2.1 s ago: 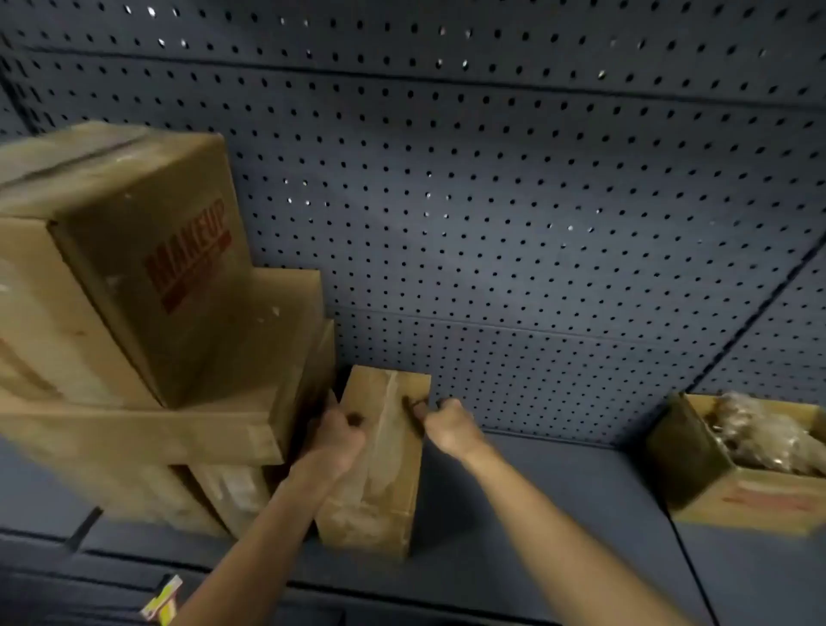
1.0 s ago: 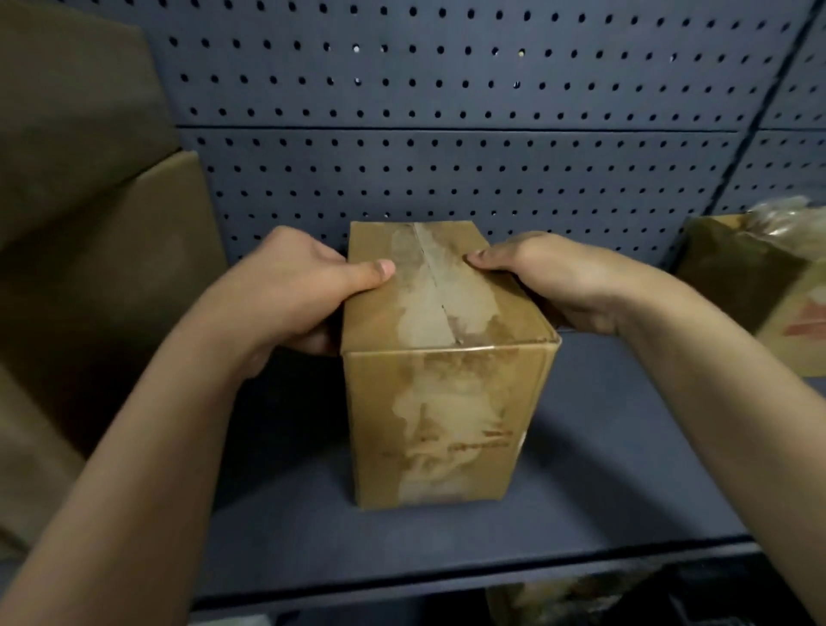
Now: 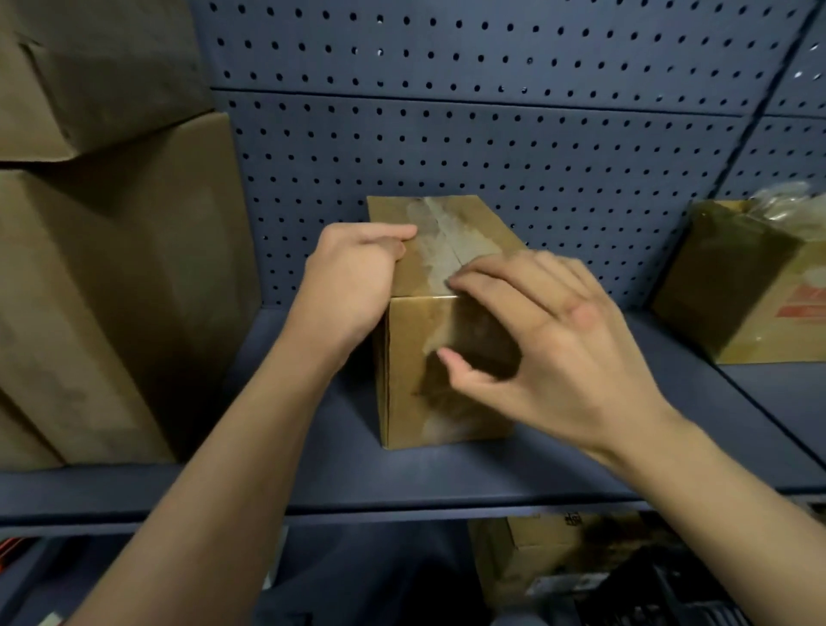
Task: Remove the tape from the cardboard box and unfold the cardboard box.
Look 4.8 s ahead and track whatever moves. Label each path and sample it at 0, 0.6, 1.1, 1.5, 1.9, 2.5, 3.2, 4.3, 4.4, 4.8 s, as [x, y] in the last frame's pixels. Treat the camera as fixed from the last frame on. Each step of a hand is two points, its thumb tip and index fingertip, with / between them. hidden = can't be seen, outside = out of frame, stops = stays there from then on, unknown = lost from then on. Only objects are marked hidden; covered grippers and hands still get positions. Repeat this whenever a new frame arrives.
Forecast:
right hand: [445, 339]/[458, 277] [449, 331]/[466, 283] [461, 321]/[470, 280] [440, 329]/[469, 277] [447, 324]/[466, 277] [474, 309]/[471, 277] [454, 325]/[466, 323] [451, 323]/[461, 322] [453, 319]/[460, 319] [485, 301]/[492, 299]

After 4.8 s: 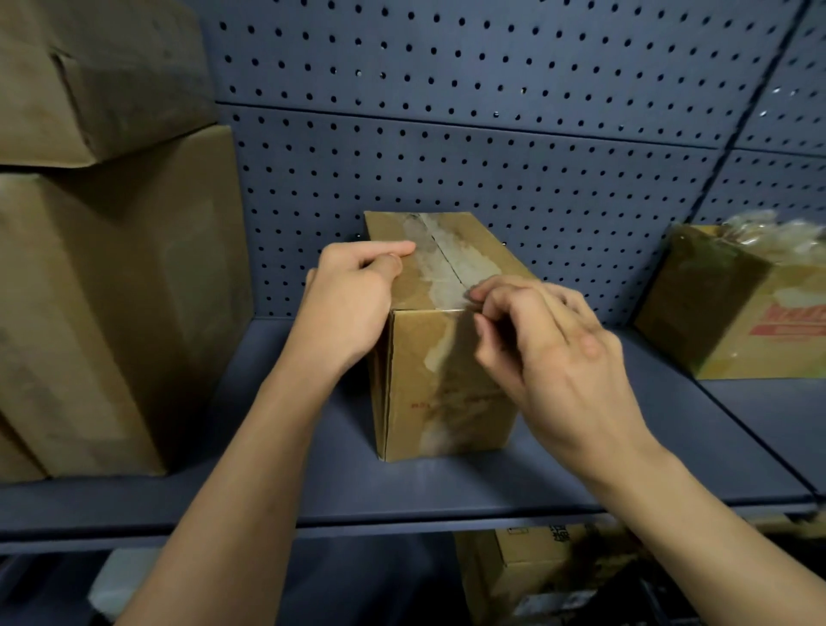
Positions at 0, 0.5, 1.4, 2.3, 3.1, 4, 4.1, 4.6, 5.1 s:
small cardboard box: [441, 336] [446, 334] [453, 334] [463, 335] [470, 335] [476, 332] [477, 332] [495, 297] [477, 271]
clear tape strip: [454, 278] [452, 269] [464, 267] [476, 242] [470, 216] [458, 221] [464, 212] [504, 169] [484, 162]
left hand: [389, 252]/[420, 241] [427, 262]/[424, 231] [415, 266]/[422, 226] [424, 272]/[422, 212] [425, 282]/[443, 244] [428, 291]/[432, 231] [430, 293]/[429, 227] [426, 322]/[409, 230] [517, 294]/[375, 182]
right hand: [486, 314]/[492, 313] [461, 327]/[465, 295] [501, 238]/[501, 274] [529, 171]/[491, 200] [518, 184]/[499, 188] [470, 190]/[433, 179] [461, 221]/[431, 148] [542, 110]/[536, 120] [520, 104]/[521, 112]

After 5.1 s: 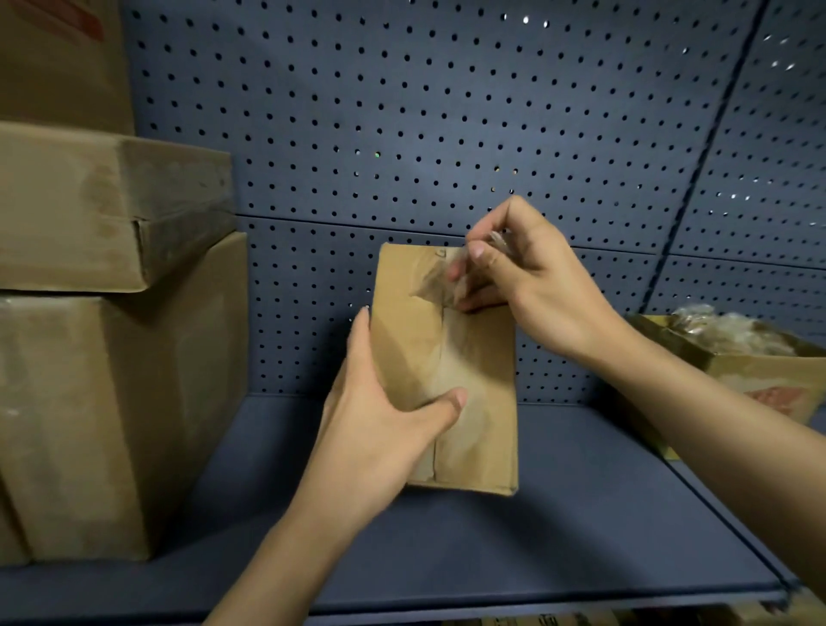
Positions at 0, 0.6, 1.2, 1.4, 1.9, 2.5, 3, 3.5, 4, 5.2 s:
small cardboard box: [445, 369] [423, 388] [415, 386] [414, 379] [413, 381] [423, 379] [420, 378] [418, 379] [430, 375] [430, 351]
clear tape strip: [453, 275] [433, 304] [461, 304] [446, 320] [442, 330] [446, 300] [421, 308] [420, 312] [475, 273] hidden
left hand: [476, 392]/[364, 292] [467, 435]/[340, 324] [431, 451]/[339, 362] [434, 428]/[348, 332] [411, 379]/[385, 308] [417, 382]/[402, 317] [417, 383]/[397, 313] [417, 380]/[400, 313] [419, 388]/[411, 329] [417, 417]/[395, 357]
right hand: [476, 241]/[476, 249] [456, 283]/[456, 291] [493, 263]/[480, 271] [471, 274]/[445, 289] [471, 298]/[435, 309] [480, 219]/[475, 225] [436, 297]/[395, 292] [432, 317]/[409, 294] [488, 253]/[474, 255] [453, 285]/[468, 279]

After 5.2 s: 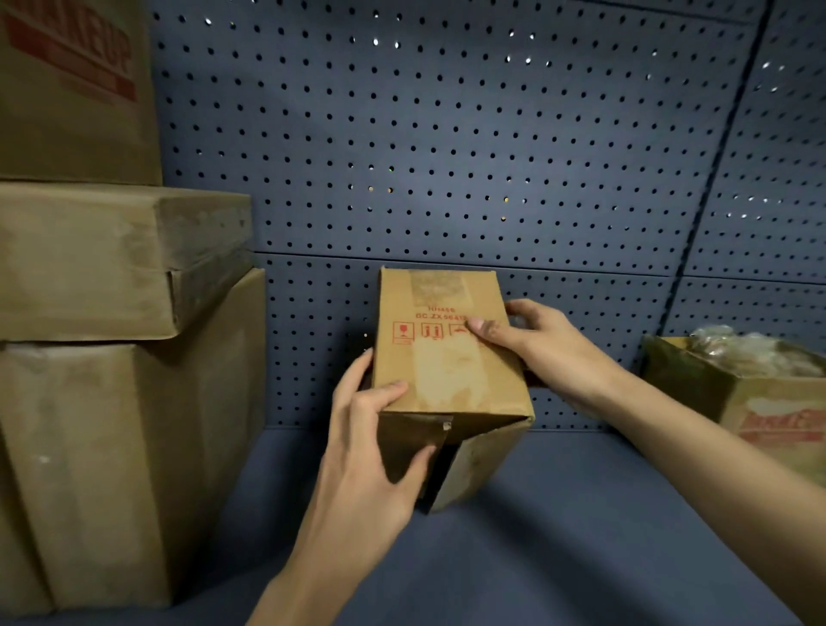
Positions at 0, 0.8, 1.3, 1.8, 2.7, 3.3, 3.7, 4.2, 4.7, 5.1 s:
small cardboard box: [450, 385] [465, 445] [452, 437] stops
left hand: [439, 452]/[417, 393] [480, 491]/[401, 368] [455, 506]/[422, 389] stops
right hand: [470, 317]/[485, 309] [458, 419]/[467, 310] [461, 481]/[471, 403] [472, 473]/[474, 406] [478, 470]/[474, 407] [470, 475]/[474, 404] [477, 473]/[474, 404] [469, 471]/[475, 402] [479, 463]/[478, 403] [467, 472]/[477, 421]

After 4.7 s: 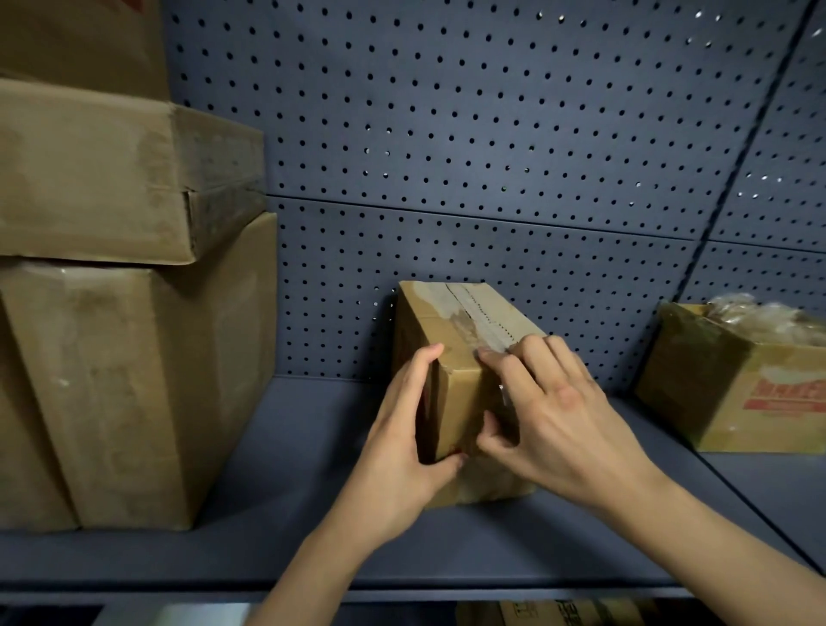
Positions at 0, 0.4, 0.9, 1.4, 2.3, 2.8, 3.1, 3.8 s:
clear tape strip: [478, 320] [478, 320] [478, 334] [500, 348] [507, 348] [507, 347] [512, 329] [499, 312]
left hand: [468, 455]/[438, 339] [470, 453]/[439, 338] [469, 454]/[440, 338] [471, 454]/[440, 337] [470, 451]/[436, 338] [467, 452]/[429, 336] [467, 455]/[439, 337] [481, 337]/[471, 320]
right hand: [492, 411]/[492, 354] [480, 419]/[491, 371] [494, 400]/[498, 396] [535, 363]/[539, 367] [485, 399]/[481, 335] [502, 346]/[485, 326] [528, 292]/[519, 300] [504, 283]/[508, 292]

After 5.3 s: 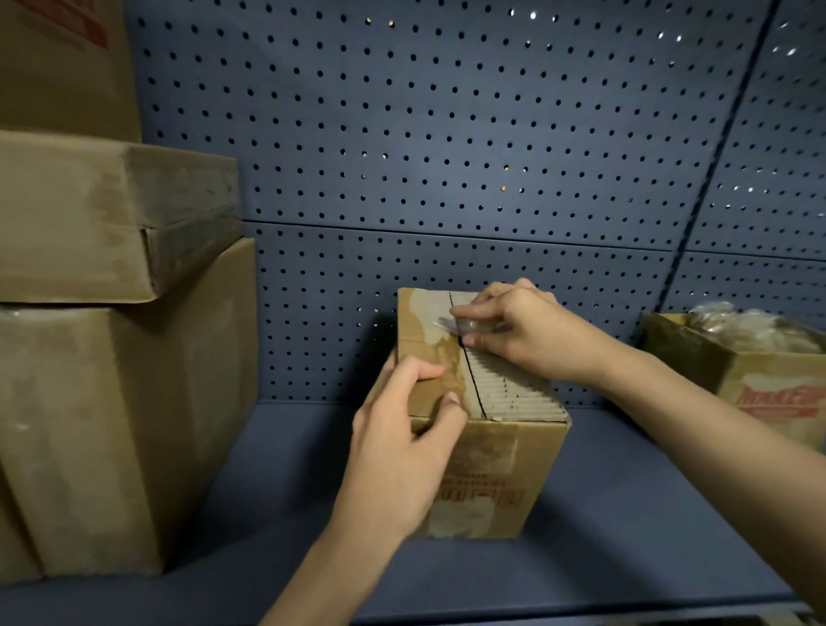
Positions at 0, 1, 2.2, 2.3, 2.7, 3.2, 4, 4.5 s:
small cardboard box: [472, 416] [484, 411] [482, 387] [476, 387] [461, 397] [443, 404] [432, 401] [431, 401]
clear tape strip: [465, 324] [500, 271] [494, 251] [487, 248] [481, 257] [475, 290] [465, 297] [488, 283]
left hand: [459, 393]/[456, 381] [474, 428]/[460, 409] [467, 394]/[424, 328] [466, 399]/[428, 329] [443, 424]/[395, 334] [439, 450]/[364, 333] [458, 433]/[354, 336] [462, 423]/[359, 305]
right hand: [461, 334]/[447, 307] [465, 274]/[500, 273] [486, 252]/[499, 251] [480, 247]/[491, 246] [487, 247]/[497, 258] [484, 268]/[460, 255] [485, 264]/[473, 294] [433, 284]/[478, 299]

